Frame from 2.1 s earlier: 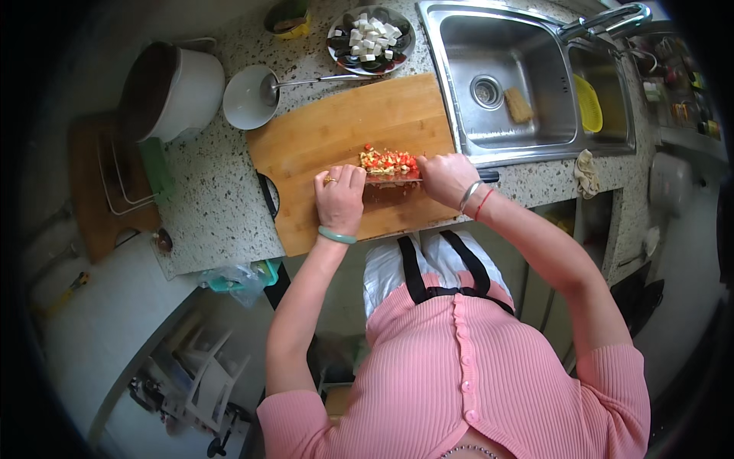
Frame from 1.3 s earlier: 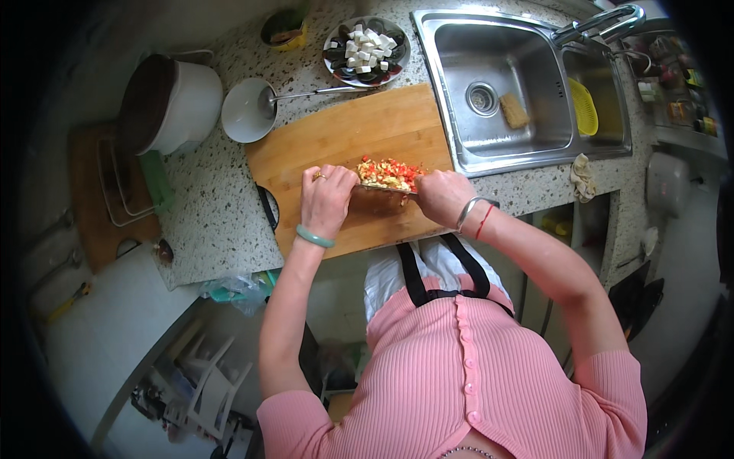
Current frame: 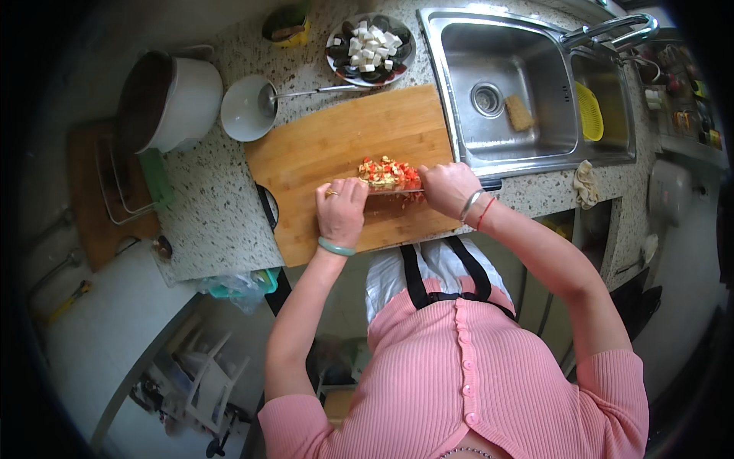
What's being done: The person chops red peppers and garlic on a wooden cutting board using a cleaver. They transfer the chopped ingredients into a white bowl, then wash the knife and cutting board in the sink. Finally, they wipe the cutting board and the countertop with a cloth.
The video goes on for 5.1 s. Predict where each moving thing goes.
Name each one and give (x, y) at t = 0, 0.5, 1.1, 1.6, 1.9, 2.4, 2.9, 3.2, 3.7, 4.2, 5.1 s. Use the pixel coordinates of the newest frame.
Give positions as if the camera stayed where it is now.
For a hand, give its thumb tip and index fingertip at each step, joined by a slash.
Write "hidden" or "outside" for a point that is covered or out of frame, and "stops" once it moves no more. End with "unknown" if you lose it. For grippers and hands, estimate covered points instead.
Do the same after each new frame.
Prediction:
steel cleaver with black handle: (401, 189) (402, 197) (405, 193) (403, 181) (394, 168) (396, 162) (388, 152) (399, 180) (397, 191) (401, 182) (402, 195)
left hand: (361, 191)/(362, 189) (362, 197)/(365, 195) (367, 198)/(369, 196) (364, 181)/(364, 179) (353, 177)/(355, 174) (348, 172)/(353, 167) (348, 160)/(349, 158) (360, 186)/(360, 184) (358, 191)/(359, 189) (363, 182)/(364, 180) (364, 193)/(367, 189)
right hand: (427, 181)/(430, 181) (428, 190)/(435, 190) (431, 190)/(435, 188) (424, 174)/(432, 173) (424, 164)/(431, 168) (421, 157)/(426, 159) (419, 147)/(420, 147) (430, 175)/(436, 179) (430, 190)/(433, 192) (433, 178)/(439, 182) (432, 191)/(434, 190)

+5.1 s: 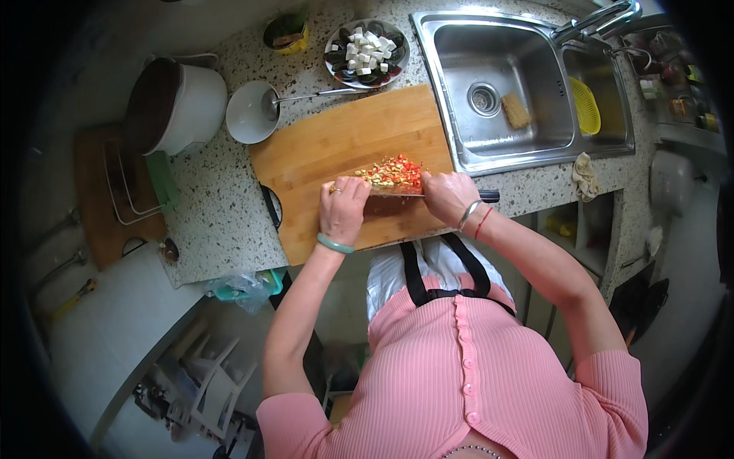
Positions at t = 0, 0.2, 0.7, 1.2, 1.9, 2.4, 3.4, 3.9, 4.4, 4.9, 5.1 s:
steel cleaver with black handle: (401, 193) (392, 197) (391, 210) (401, 190) (405, 183) (414, 207) (406, 186) (406, 182) (404, 179) (398, 172) (396, 177)
left hand: (364, 192)/(367, 188) (356, 196)/(358, 193) (351, 206)/(354, 202) (368, 194)/(368, 192) (368, 189)/(369, 185) (379, 217)/(378, 216) (372, 198)/(372, 193) (371, 194)/(371, 189) (368, 191)/(368, 187) (362, 184)/(362, 182) (360, 191)/(361, 187)
right hand: (430, 188)/(432, 187) (423, 199)/(426, 199) (420, 209)/(422, 207) (433, 182)/(434, 184) (425, 172)/(430, 170) (439, 198)/(443, 198) (427, 176)/(432, 170) (431, 170)/(437, 172) (426, 168)/(432, 168) (421, 158)/(425, 158) (417, 160)/(420, 159)

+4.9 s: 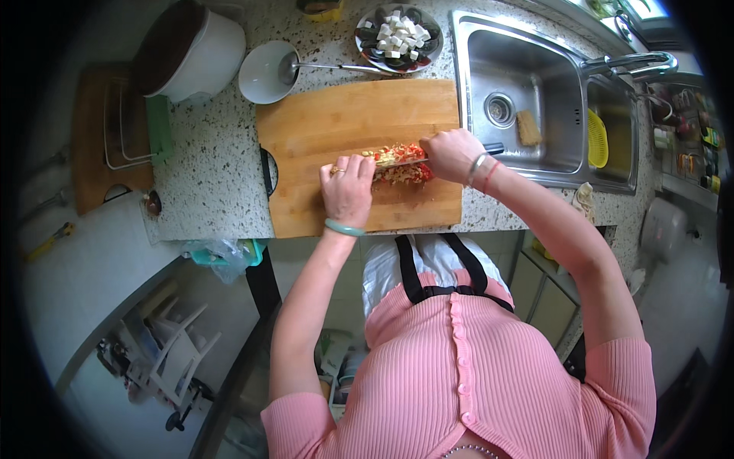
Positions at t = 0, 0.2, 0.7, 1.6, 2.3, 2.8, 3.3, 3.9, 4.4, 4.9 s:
steel cleaver with black handle: (406, 162) (403, 167) (388, 155) (409, 137) (412, 170) (404, 181) (410, 171) (416, 162) (414, 177) (415, 175)
left hand: (367, 167)/(368, 164) (364, 174)/(366, 169) (361, 186)/(360, 181) (358, 181)/(321, 159) (374, 161)/(384, 151) (367, 171)/(369, 167) (374, 161)/(376, 158) (381, 149)/(381, 148) (375, 163)/(378, 161) (378, 167)/(381, 164)
right hand: (431, 152)/(435, 154) (428, 154)/(430, 154) (405, 136)/(409, 137) (453, 149)/(454, 151) (441, 181)/(443, 180) (432, 188)/(435, 186) (438, 176)/(442, 176) (442, 168)/(447, 171) (440, 178)/(442, 177) (442, 177)/(445, 177)

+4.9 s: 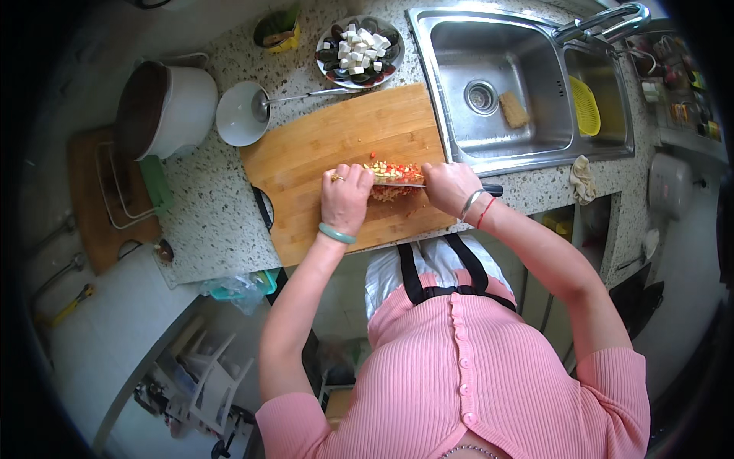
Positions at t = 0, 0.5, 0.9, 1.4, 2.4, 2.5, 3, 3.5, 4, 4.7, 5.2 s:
steel cleaver with black handle: (403, 184) (392, 156) (417, 163) (389, 184) (395, 186) (394, 192) (392, 200) (396, 187) (399, 179) (394, 172) (391, 175)
left hand: (365, 182)/(367, 179) (352, 157)/(356, 154) (384, 153)/(383, 154) (352, 173)/(354, 172) (358, 192)/(361, 186) (354, 197)/(357, 191) (352, 203)/(356, 199) (358, 193)/(362, 189) (360, 186)/(363, 181) (355, 181)/(358, 178) (351, 180)/(354, 176)
right hand: (429, 180)/(433, 179) (424, 159)/(427, 160) (448, 173)/(449, 174) (419, 195)/(422, 195) (424, 182)/(426, 179) (425, 188)/(428, 185) (423, 199)/(425, 200) (425, 179)/(427, 178) (422, 171)/(427, 169) (421, 166)/(423, 163) (421, 163)/(425, 166)

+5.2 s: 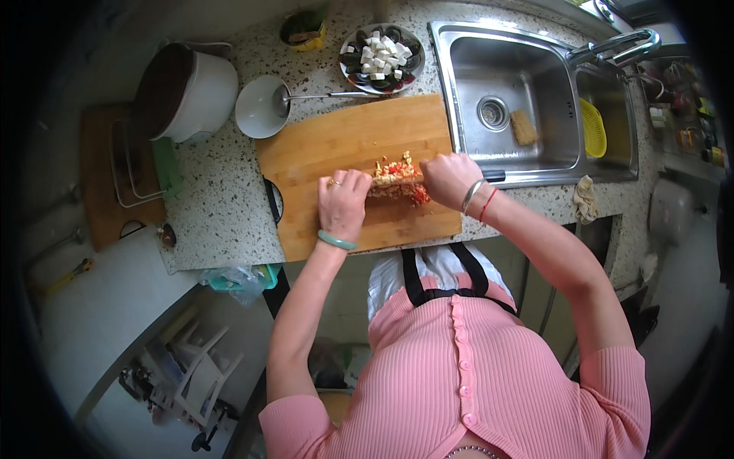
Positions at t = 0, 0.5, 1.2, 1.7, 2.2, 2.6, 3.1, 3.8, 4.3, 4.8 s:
steel cleaver with black handle: (403, 181) (408, 177) (408, 167) (409, 165) (406, 161) (403, 175) (404, 191) (392, 202) (405, 188) (409, 186)
left hand: (364, 183)/(367, 179) (370, 175)/(376, 171) (367, 166)/(372, 164) (367, 169)/(374, 165) (365, 162)/(371, 159) (364, 177)/(368, 172) (365, 186)/(369, 182) (352, 195)/(356, 193) (365, 180)/(369, 178) (370, 188)/(376, 183)
right hand: (432, 173)/(436, 176) (433, 171)/(439, 167) (438, 171)/(442, 174) (437, 170)/(442, 171) (434, 158)/(437, 158) (434, 168)/(435, 169) (432, 184)/(434, 184) (420, 206)/(421, 203) (434, 193)/(437, 194) (440, 182)/(442, 183)

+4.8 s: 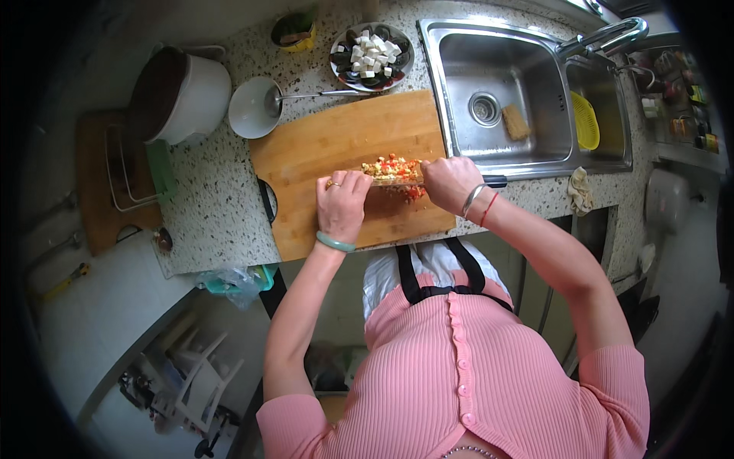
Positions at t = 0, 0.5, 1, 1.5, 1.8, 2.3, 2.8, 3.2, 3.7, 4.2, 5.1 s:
steel cleaver with black handle: (401, 181) (405, 189) (419, 199) (403, 177) (395, 170) (402, 169) (413, 177) (416, 169) (405, 179) (395, 187) (390, 186)
left hand: (363, 185)/(368, 179) (370, 196)/(374, 191) (389, 208)/(387, 206) (369, 183)/(369, 179) (360, 178)/(363, 174) (360, 171)/(365, 164) (388, 154)/(386, 152) (391, 151)/(389, 149) (380, 160)/(382, 159) (365, 167)/(372, 163) (362, 172)/(359, 172)
right hand: (433, 177)/(435, 178) (434, 178)/(435, 176) (447, 185)/(451, 186) (429, 167)/(432, 168) (428, 163)/(433, 168) (424, 166)/(433, 163) (432, 185)/(439, 183) (435, 180)/(440, 180) (429, 190)/(431, 189) (420, 194)/(423, 192) (420, 192)/(424, 194)

